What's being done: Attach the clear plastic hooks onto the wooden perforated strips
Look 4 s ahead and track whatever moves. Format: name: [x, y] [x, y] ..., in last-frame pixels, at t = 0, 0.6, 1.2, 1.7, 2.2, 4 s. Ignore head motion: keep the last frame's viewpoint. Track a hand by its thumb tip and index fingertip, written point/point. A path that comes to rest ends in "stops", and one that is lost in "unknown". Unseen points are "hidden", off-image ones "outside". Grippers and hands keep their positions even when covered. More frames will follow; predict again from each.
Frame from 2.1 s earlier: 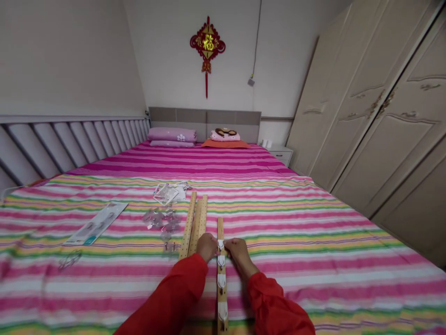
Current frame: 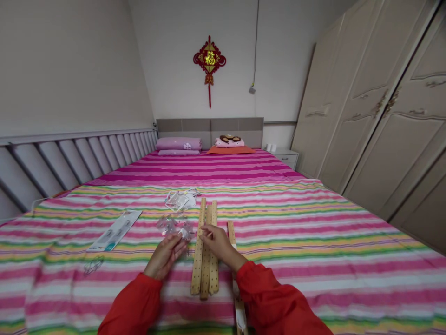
white plastic hook: [183, 235] [174, 241] [201, 235] [222, 244] [225, 243] [232, 233]
left hand: [181, 236]/[179, 234] [171, 244]/[171, 241] [201, 241]/[203, 240] [220, 244]/[221, 247] [225, 240]/[220, 238] unknown
right hand: [203, 236]/[198, 230] [195, 242]/[190, 242] [205, 233]/[207, 237] [223, 237]/[224, 239] [229, 241]/[231, 242] [235, 232]/[236, 234]

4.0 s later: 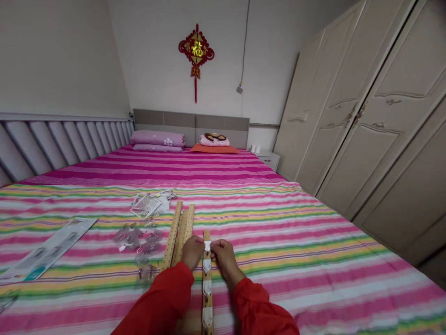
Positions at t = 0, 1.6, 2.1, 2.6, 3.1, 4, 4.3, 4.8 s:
right hand: [211, 244]/[212, 246] [215, 253]/[216, 258] [218, 261]/[217, 268] stops

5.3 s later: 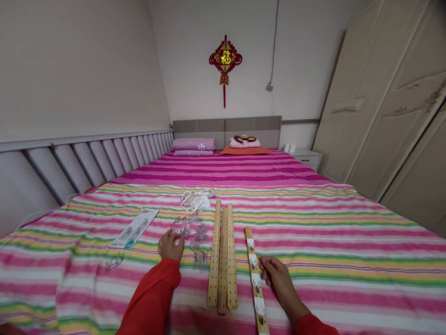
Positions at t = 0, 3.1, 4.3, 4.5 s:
left hand: [181, 236]/[180, 237] [177, 247]/[177, 246] [194, 217]/[196, 213] [194, 211]/[192, 208]

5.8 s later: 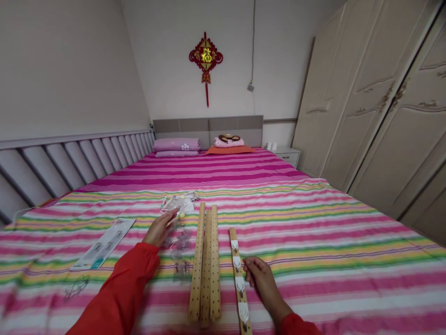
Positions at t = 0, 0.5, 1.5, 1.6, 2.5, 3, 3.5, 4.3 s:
clear plastic hook: [178, 215] [222, 258] [240, 259] [240, 261] [233, 233] stops
left hand: [174, 211]/[179, 210] [201, 280]/[218, 264] [237, 288]/[245, 274] [233, 277]/[239, 272] [230, 231]/[229, 229] stops
right hand: [245, 258]/[245, 266] [244, 254]/[243, 263] [243, 260]/[245, 265] [243, 260]/[246, 265] [235, 228]/[237, 228] [235, 230]/[236, 230] [235, 233]/[236, 231] [240, 237]/[241, 241]

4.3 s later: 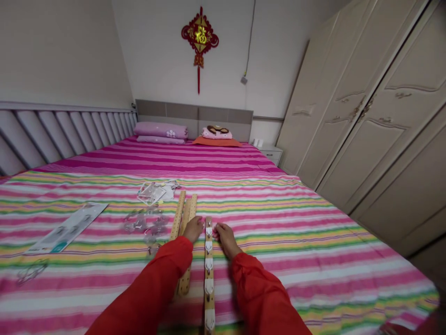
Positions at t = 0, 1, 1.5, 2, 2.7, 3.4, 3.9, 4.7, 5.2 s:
wooden perforated strip with white hooks: [209, 272] [210, 287] [224, 274] [239, 261] [276, 244] stops
wooden perforated strip: [191, 217] [191, 217] [191, 217] [191, 217] [191, 217] [189, 242] [192, 245] [203, 255] [204, 255]
white plastic hook: [209, 233] [208, 236] [222, 223] [235, 211] [270, 212] stops
clear plastic hook: [209, 222] [208, 224] [221, 213] [233, 202] [268, 204] stops
left hand: [207, 221]/[206, 218] [147, 263]/[147, 255] [149, 264]/[149, 257] [149, 264]/[148, 257] [148, 265]/[148, 258] [148, 267]/[148, 258] [148, 267]/[149, 258] [147, 253]/[144, 256] [141, 249]/[141, 253]
right hand: [215, 224]/[216, 228] outside unknown

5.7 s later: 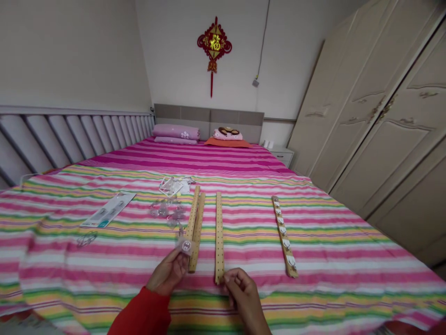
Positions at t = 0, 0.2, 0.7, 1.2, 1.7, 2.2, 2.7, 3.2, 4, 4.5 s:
clear plastic hook: [186, 247] [201, 259] [215, 275] [219, 269] [220, 268] stops
left hand: [183, 247]/[184, 244] [201, 253]/[199, 255] [214, 263]/[213, 272] [211, 269]/[210, 274] [214, 270]/[212, 266] [219, 260]/[218, 262] [220, 255]/[215, 256] [220, 256]/[216, 257] [218, 256]/[216, 258] [217, 254]/[215, 257]
right hand: [226, 274]/[225, 282] [216, 279]/[219, 271] [219, 274]/[218, 275] [228, 267]/[228, 274] [228, 269]/[227, 276] [228, 261]/[226, 269] [224, 257]/[226, 264] [224, 258]/[226, 264] [224, 258]/[227, 264] [223, 262]/[226, 263]

